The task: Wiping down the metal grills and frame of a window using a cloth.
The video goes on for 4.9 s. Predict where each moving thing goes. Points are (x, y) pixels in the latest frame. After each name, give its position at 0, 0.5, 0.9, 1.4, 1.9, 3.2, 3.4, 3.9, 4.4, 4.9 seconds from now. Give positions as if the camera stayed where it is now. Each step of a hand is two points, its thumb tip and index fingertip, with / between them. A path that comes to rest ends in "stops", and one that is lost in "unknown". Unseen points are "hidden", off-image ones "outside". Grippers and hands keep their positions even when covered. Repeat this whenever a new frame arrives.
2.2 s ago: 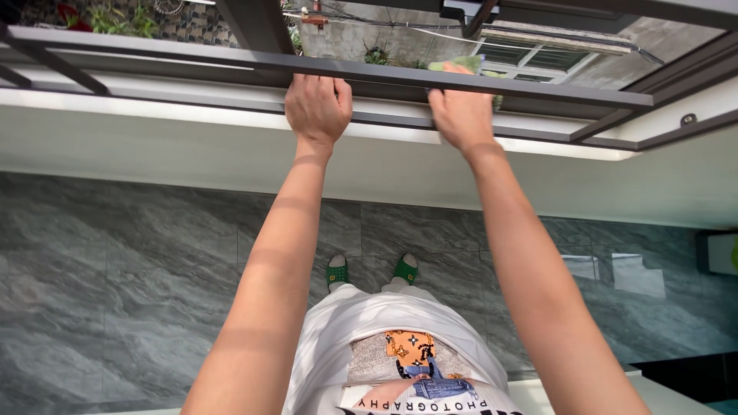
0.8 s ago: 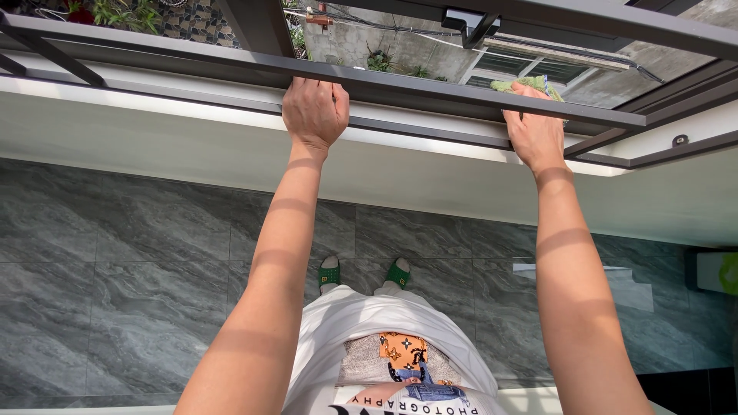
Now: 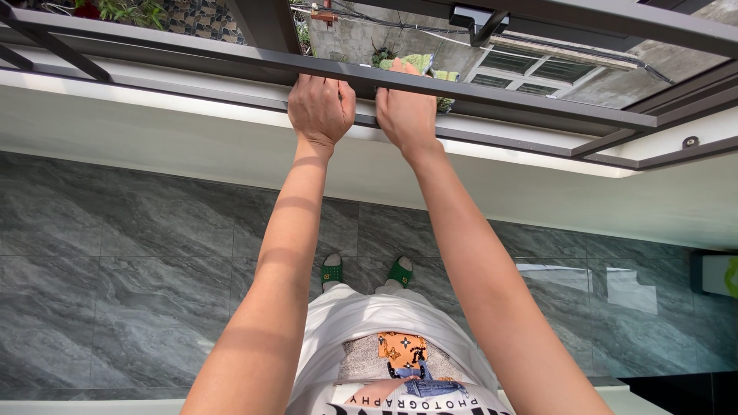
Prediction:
green cleaning cloth: (417, 73) (417, 72) (422, 73) (535, 93) (531, 94) (509, 89) (537, 94) (523, 92) (412, 72) (496, 87)
right hand: (386, 84)/(396, 60) (382, 82)/(393, 62) (397, 88)/(398, 82) (521, 105)/(517, 107) (501, 102)/(505, 95) (482, 101)/(487, 86) (520, 107)/(522, 96) (495, 96)/(500, 93) (385, 77)/(392, 89) (469, 113)/(476, 95)

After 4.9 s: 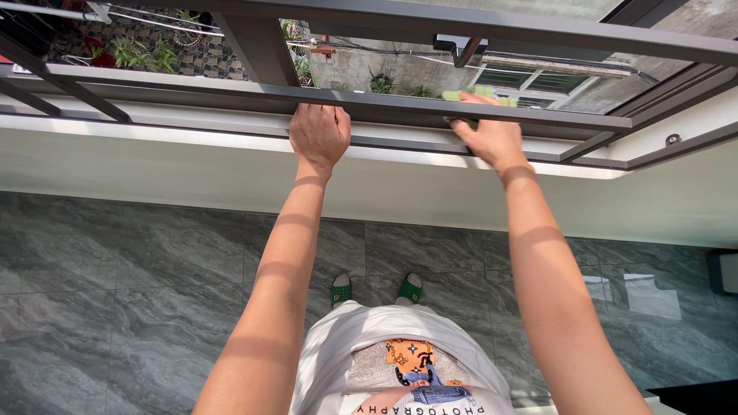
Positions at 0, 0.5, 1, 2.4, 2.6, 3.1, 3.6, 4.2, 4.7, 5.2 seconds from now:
green cleaning cloth: (481, 100) (556, 140) (435, 140) (528, 153) (460, 147) (296, 132) (396, 139) (522, 153) (378, 138) (206, 124)
left hand: (337, 109)/(333, 121) (337, 110)/(331, 124) (335, 107)/(330, 120) (329, 139)/(327, 119) (280, 138)/(275, 117) (246, 117)/(242, 127) (252, 118)/(249, 126) (240, 121)/(239, 127) (253, 139)/(241, 116) (113, 162)/(94, 140)
right hand: (457, 126)/(463, 109) (565, 144)/(571, 133) (419, 163)/(412, 135) (517, 177)/(511, 143) (454, 177)/(444, 137) (300, 160)/(268, 121) (406, 157)/(375, 130) (517, 171)/(504, 141) (375, 166)/(358, 125) (216, 151)/(172, 111)

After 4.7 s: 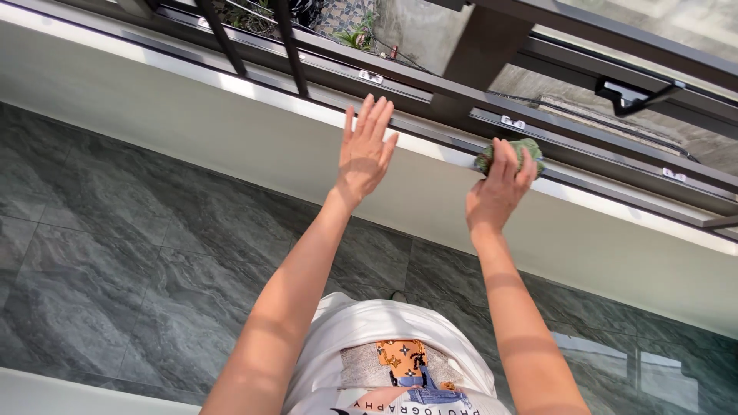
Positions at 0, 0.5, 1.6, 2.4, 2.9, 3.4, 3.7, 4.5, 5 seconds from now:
green cleaning cloth: (511, 158) (352, 105) (440, 145) (513, 176) (512, 174) (385, 128) (397, 132) (550, 180) (390, 127)
left hand: (394, 130)/(389, 106) (259, 119)/(247, 95) (298, 78)/(292, 99) (292, 78)/(290, 91) (289, 72)/(285, 97) (293, 72)/(287, 95) (293, 71)/(288, 96) (296, 72)/(289, 94) (289, 72)/(287, 94)
right hand: (492, 184)/(499, 141) (347, 132)/(329, 86) (438, 163)/(429, 128) (506, 188)/(496, 154) (501, 184)/(500, 159) (380, 148)/(370, 112) (406, 151)/(384, 112) (533, 197)/(533, 166) (385, 152)/(375, 107)

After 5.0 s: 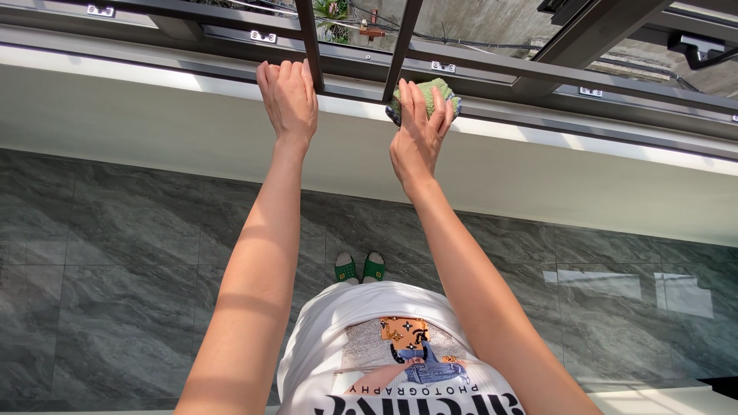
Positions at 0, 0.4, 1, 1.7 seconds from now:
green cleaning cloth: (424, 103) (471, 113) (597, 128) (514, 118)
left hand: (305, 65)/(304, 89) (304, 96)/(294, 74) (440, 122)/(438, 86) (434, 140)/(446, 100)
right hand: (421, 130)/(406, 84) (475, 136)/(452, 94) (568, 143)/(572, 115) (511, 144)/(496, 100)

